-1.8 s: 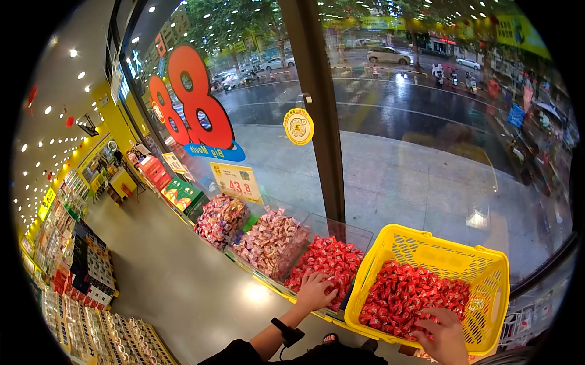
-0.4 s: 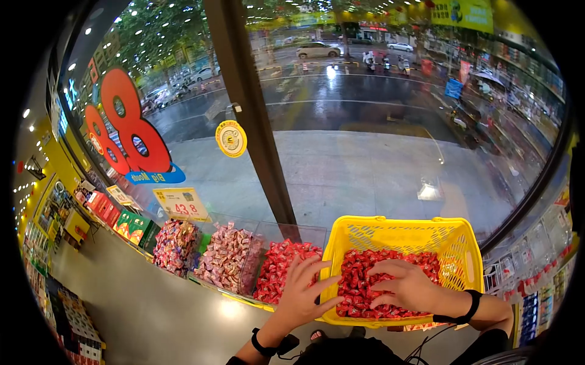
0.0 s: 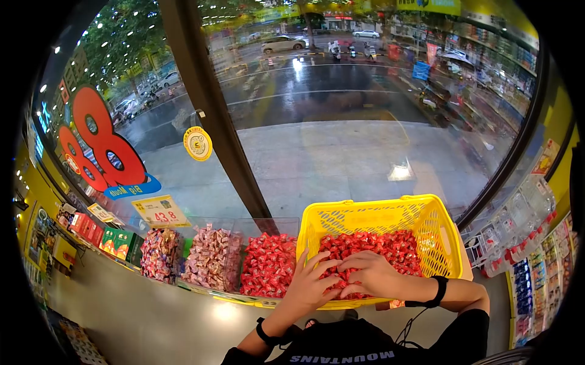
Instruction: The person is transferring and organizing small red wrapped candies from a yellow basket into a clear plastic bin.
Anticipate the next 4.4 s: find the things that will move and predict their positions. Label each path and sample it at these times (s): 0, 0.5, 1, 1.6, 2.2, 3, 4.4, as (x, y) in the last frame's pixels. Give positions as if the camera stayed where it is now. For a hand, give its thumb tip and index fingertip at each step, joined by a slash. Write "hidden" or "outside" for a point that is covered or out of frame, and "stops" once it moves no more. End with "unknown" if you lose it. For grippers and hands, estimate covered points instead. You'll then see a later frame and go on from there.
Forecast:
red wrapped candy: (341, 286) (312, 284) hidden hidden hidden hidden hidden
left hand: (338, 291)/(338, 281) (310, 288)/(309, 278) (274, 280)/(268, 277) (269, 281)/(267, 279) (268, 279)/(267, 276) (344, 286)/(339, 281) (414, 243)/(414, 235)
right hand: (345, 297)/(347, 282) (337, 290)/(333, 281) (346, 268)/(340, 252) (342, 255)/(343, 251) (338, 259)/(342, 256) (387, 289)/(388, 281) (426, 273)/(429, 266)

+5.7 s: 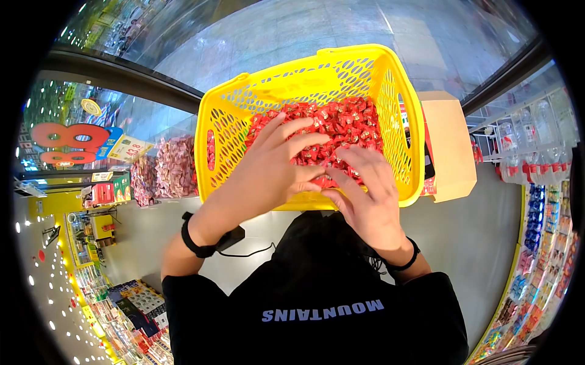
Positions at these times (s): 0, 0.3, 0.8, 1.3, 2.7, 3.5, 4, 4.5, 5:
red wrapped candy: (324, 182) (283, 200) (204, 201) (186, 193) hidden hidden hidden hidden hidden
left hand: (306, 188)/(322, 172) (277, 208)/(280, 188) (204, 208)/(198, 194) (192, 197)/(185, 187) (211, 171)/(208, 164) (189, 166)/(184, 155) (203, 171)/(200, 160) (204, 169)/(197, 160) (196, 162)/(191, 157)
right hand: (329, 193)/(333, 171) (298, 204)/(298, 197) (213, 205)/(209, 197) (188, 198)/(184, 193) (260, 152)/(261, 137) (210, 168)/(209, 165) (191, 175)/(182, 169) (199, 167)/(193, 162) (282, 159)/(282, 143)

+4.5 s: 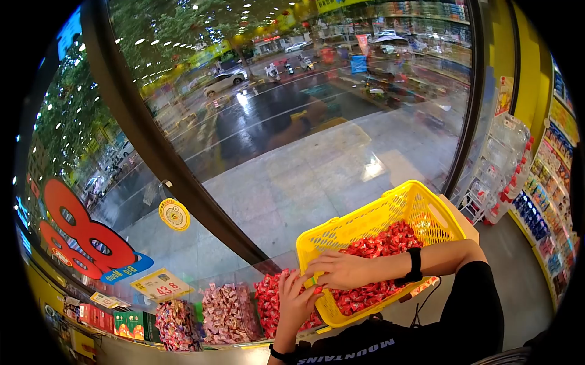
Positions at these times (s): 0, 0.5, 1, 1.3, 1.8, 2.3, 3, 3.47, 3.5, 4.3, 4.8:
red wrapped candy: hidden hidden hidden (331, 281) (327, 290) (318, 296) hidden hidden hidden hidden hidden
left hand: (320, 294)/(316, 286) (289, 298)/(283, 294) (294, 303)/(287, 297) (313, 295)/(304, 286) (324, 298)/(320, 294) (320, 300)/(315, 295) (296, 315)/(290, 310) (317, 306)/(308, 296) (321, 306)/(311, 294) (325, 303)/(318, 297) (290, 304)/(283, 304)
right hand: (328, 288)/(320, 285) (362, 281)/(354, 272) (355, 272)/(352, 268) (338, 288)/(336, 282) (333, 296)/(332, 287) (328, 298)/(325, 291) (358, 287)/(353, 278) (328, 295)/(332, 287) (326, 297)/(329, 290) (333, 298)/(327, 294) (353, 285)/(348, 278)

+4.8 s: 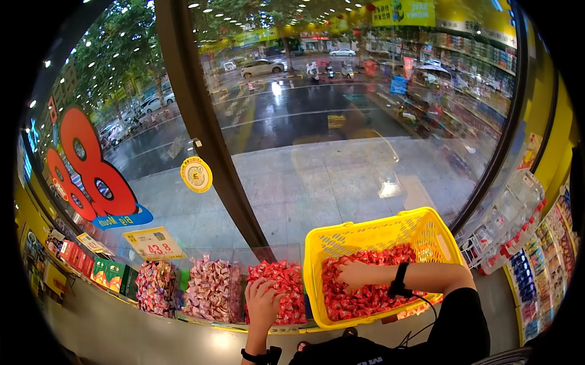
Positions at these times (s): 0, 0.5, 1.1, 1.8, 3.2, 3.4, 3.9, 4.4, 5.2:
left hand: (283, 295)/(276, 293) (286, 302)/(280, 297) (316, 295)/(308, 287) (316, 301)/(310, 294) (315, 301)/(312, 292) (313, 302)/(311, 296) (309, 305)/(306, 300) (286, 305)/(279, 304) (287, 305)/(282, 302)
right hand: (348, 292)/(344, 285) (347, 295)/(346, 290) (323, 295)/(313, 287) (325, 298)/(324, 293) (326, 295)/(323, 290) (326, 299)/(320, 292) (324, 301)/(321, 297) (345, 300)/(335, 291) (346, 297)/(342, 293)

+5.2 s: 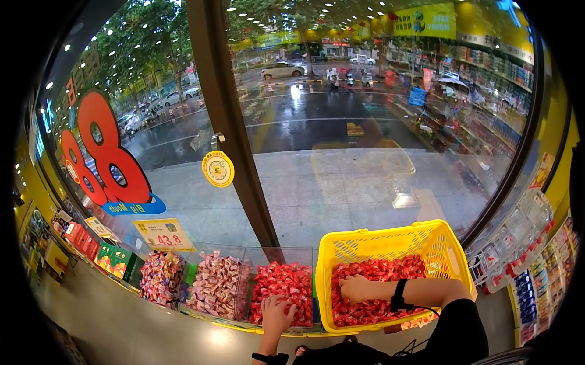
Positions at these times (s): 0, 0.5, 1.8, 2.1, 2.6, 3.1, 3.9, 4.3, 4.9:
left hand: (294, 307)/(290, 304) (327, 311)/(321, 297) (315, 311)/(315, 303) (289, 305)/(286, 302) (296, 309)/(288, 300) (295, 308)/(287, 299) (314, 302)/(308, 296) (313, 302)/(310, 297) (318, 304)/(316, 293)
right hand: (353, 304)/(349, 299) (331, 305)/(323, 297) (331, 308)/(330, 302) (350, 293)/(350, 286) (353, 296)/(342, 274) (351, 291)/(343, 282) (327, 311)/(303, 296) (326, 313)/(302, 298) (326, 300)/(322, 294)

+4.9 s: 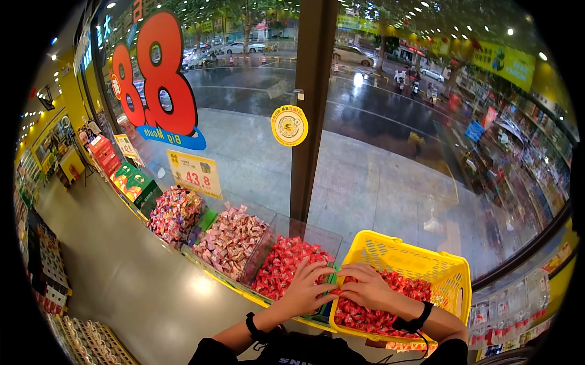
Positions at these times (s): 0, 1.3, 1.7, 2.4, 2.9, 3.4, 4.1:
left hand: (334, 297)/(336, 286) (304, 286)/(299, 279) (332, 299)/(335, 287) (290, 271)/(287, 266) (305, 279)/(309, 270) (384, 304)/(398, 299) (385, 303)/(388, 295)
right hand: (343, 296)/(341, 288) (363, 292)/(366, 288) (350, 299)/(352, 291) (358, 298)/(356, 288) (378, 306)/(381, 295) (420, 325)/(423, 318) (399, 306)/(396, 297)

